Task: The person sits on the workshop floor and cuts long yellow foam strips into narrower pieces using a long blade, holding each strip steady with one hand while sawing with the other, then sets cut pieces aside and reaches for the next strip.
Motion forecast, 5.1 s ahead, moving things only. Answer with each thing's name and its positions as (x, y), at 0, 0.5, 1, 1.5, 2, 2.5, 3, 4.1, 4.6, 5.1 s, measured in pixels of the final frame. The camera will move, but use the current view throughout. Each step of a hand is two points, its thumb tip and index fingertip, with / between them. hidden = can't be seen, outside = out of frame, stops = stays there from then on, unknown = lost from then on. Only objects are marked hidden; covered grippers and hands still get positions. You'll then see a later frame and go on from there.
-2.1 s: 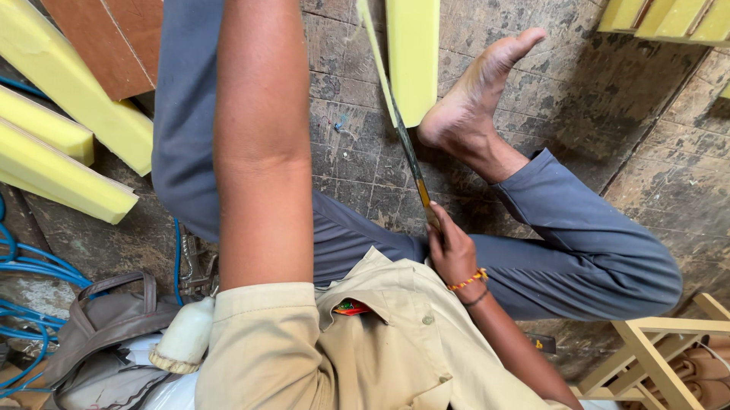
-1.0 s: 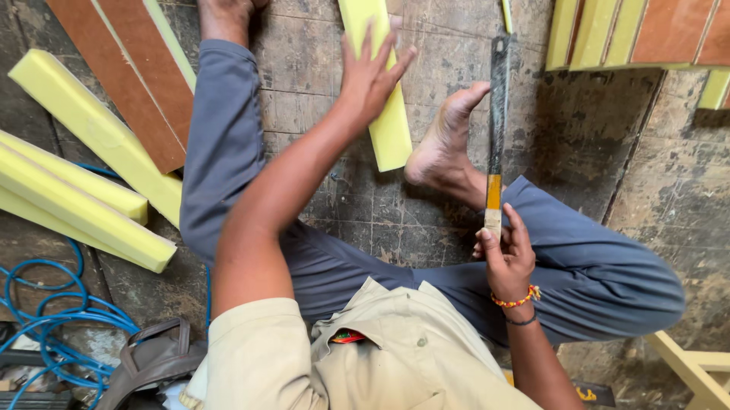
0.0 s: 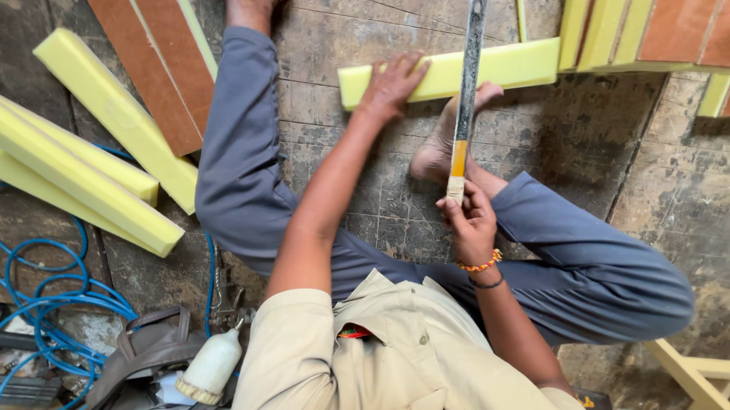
long blade with taped handle: (467, 102) (368, 94) (346, 79) (344, 83) (350, 103) (360, 172) (370, 181) (360, 167) (357, 164) (329, 116)
yellow foam strip with brown backing: (451, 74) (454, 74) (454, 74) (454, 74) (454, 74) (454, 74) (446, 49) (41, 116) (35, 99) (35, 99)
yellow foam strip with brown backing: (146, 74) (146, 74) (146, 74) (146, 74) (146, 74) (146, 74) (146, 74) (146, 74) (95, 64) (111, 33)
short foam offcut: hidden hidden hidden (352, 99) (352, 102) (277, 92) (281, 86) (281, 86) (281, 86) (287, 69)
left hand: (399, 109)/(430, 55) (322, 69)/(318, 68) (338, 76)/(334, 84) (334, 78)/(336, 83) (335, 74)/(335, 81) (310, 82)/(307, 64) (359, 91)/(363, 30) (170, 113)/(132, 108) (209, 81)/(159, 52) (173, 93)/(161, 67)
right hand: (451, 200)/(457, 181) (377, 171)/(384, 156) (354, 141)/(362, 126) (353, 142)/(360, 129) (361, 163)/(367, 152) (385, 231)/(392, 220) (392, 231)/(399, 219) (386, 223)/(392, 212) (383, 219)/(390, 207) (359, 160)/(361, 147)

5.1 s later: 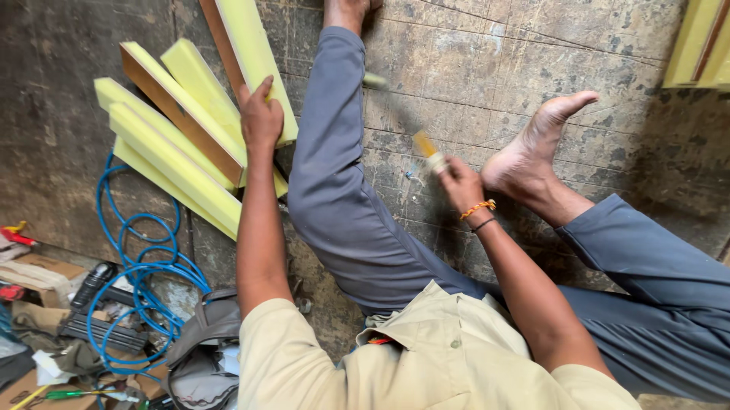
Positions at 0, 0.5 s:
long blade with taped handle: (413, 128) (483, 55)
left hand: (274, 100)/(267, 76) (222, 87)/(202, 47)
right hand: (439, 173)/(442, 160) (473, 138)/(475, 127)

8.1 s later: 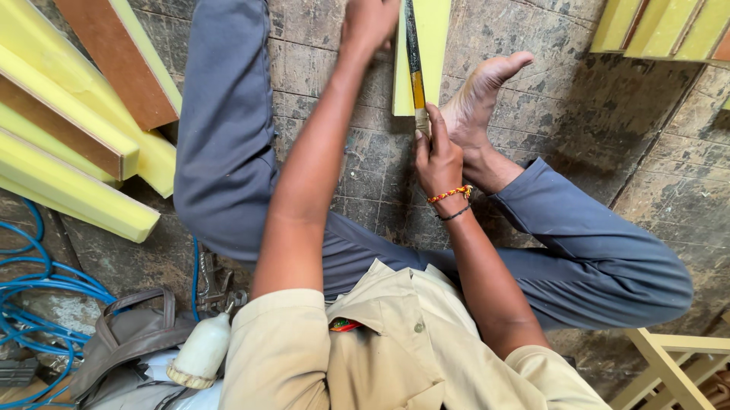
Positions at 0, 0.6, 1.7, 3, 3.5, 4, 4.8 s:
long blade with taped handle: (414, 51) (414, 58) (409, 56) (407, 102) (407, 111) (402, 179) (519, 163)
yellow foam strip with brown backing: (429, 46) (431, 59) (425, 57) hidden hidden (420, 70) (422, 79)
long thin foam offcut: (399, 57) (401, 59) (398, 62) hidden hidden (372, 95) (341, 24)
left hand: outside/(397, 3) (402, 14)/(394, 26) (386, 3)/(385, 11) unknown
right hand: (420, 135)/(431, 105) (418, 142)/(428, 111) (413, 133)/(423, 101) (414, 167)/(423, 139) (413, 180)/(421, 155) (428, 252)/(430, 225) (503, 251)/(517, 226)

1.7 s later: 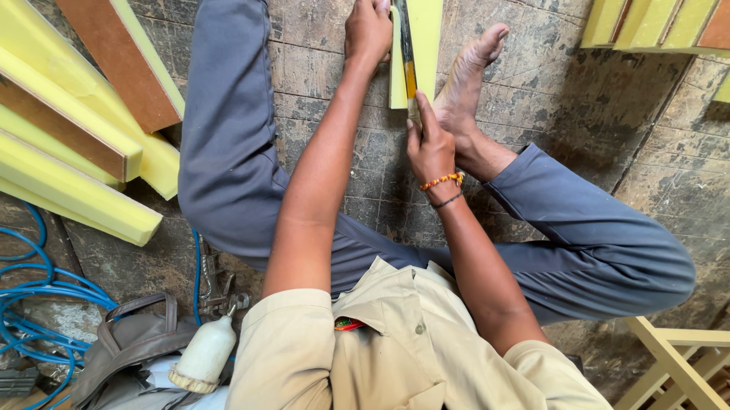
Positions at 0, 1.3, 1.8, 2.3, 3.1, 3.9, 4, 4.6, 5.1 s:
long blade with taped handle: (407, 48) (406, 92) (406, 103) (403, 170) (518, 148) (541, 130) (553, 126) (517, 116) (383, 84)
yellow foam strip with brown backing: (423, 43) hidden hidden (418, 59) (421, 63) (421, 63) (421, 63) (468, 50) (480, 40)
long thin foam offcut: (396, 57) hidden hidden (371, 91) (339, 22) outside (303, 35) stops
right hand: (413, 124)/(421, 91) (415, 157)/(423, 129) (414, 171)/(422, 145) (431, 242)/(432, 215) (505, 237)/(519, 212) (508, 228)/(525, 204) (510, 225)/(518, 204) (478, 222)/(483, 208) (398, 176)/(403, 160)

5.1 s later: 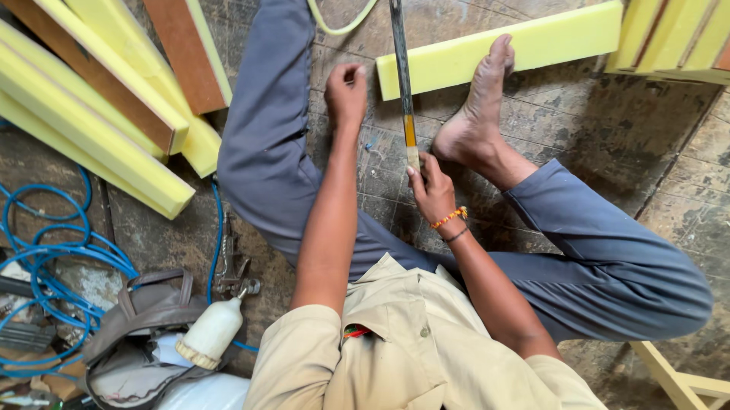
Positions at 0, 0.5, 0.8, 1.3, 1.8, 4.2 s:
long blade with taped handle: (404, 80) (389, 62) (389, 59) (392, 80) (393, 81) (559, 91)
left hand: (361, 68)/(359, 66) (376, 58)/(373, 64) (376, 57)/(374, 64) (374, 51)/(371, 58) (375, 56)/(375, 65) unknown
right hand: (410, 168)/(416, 154) (401, 138)/(406, 125) (400, 123)/(407, 110) (406, 151)/(413, 134) (408, 147)/(414, 127) (505, 191)/(527, 169)

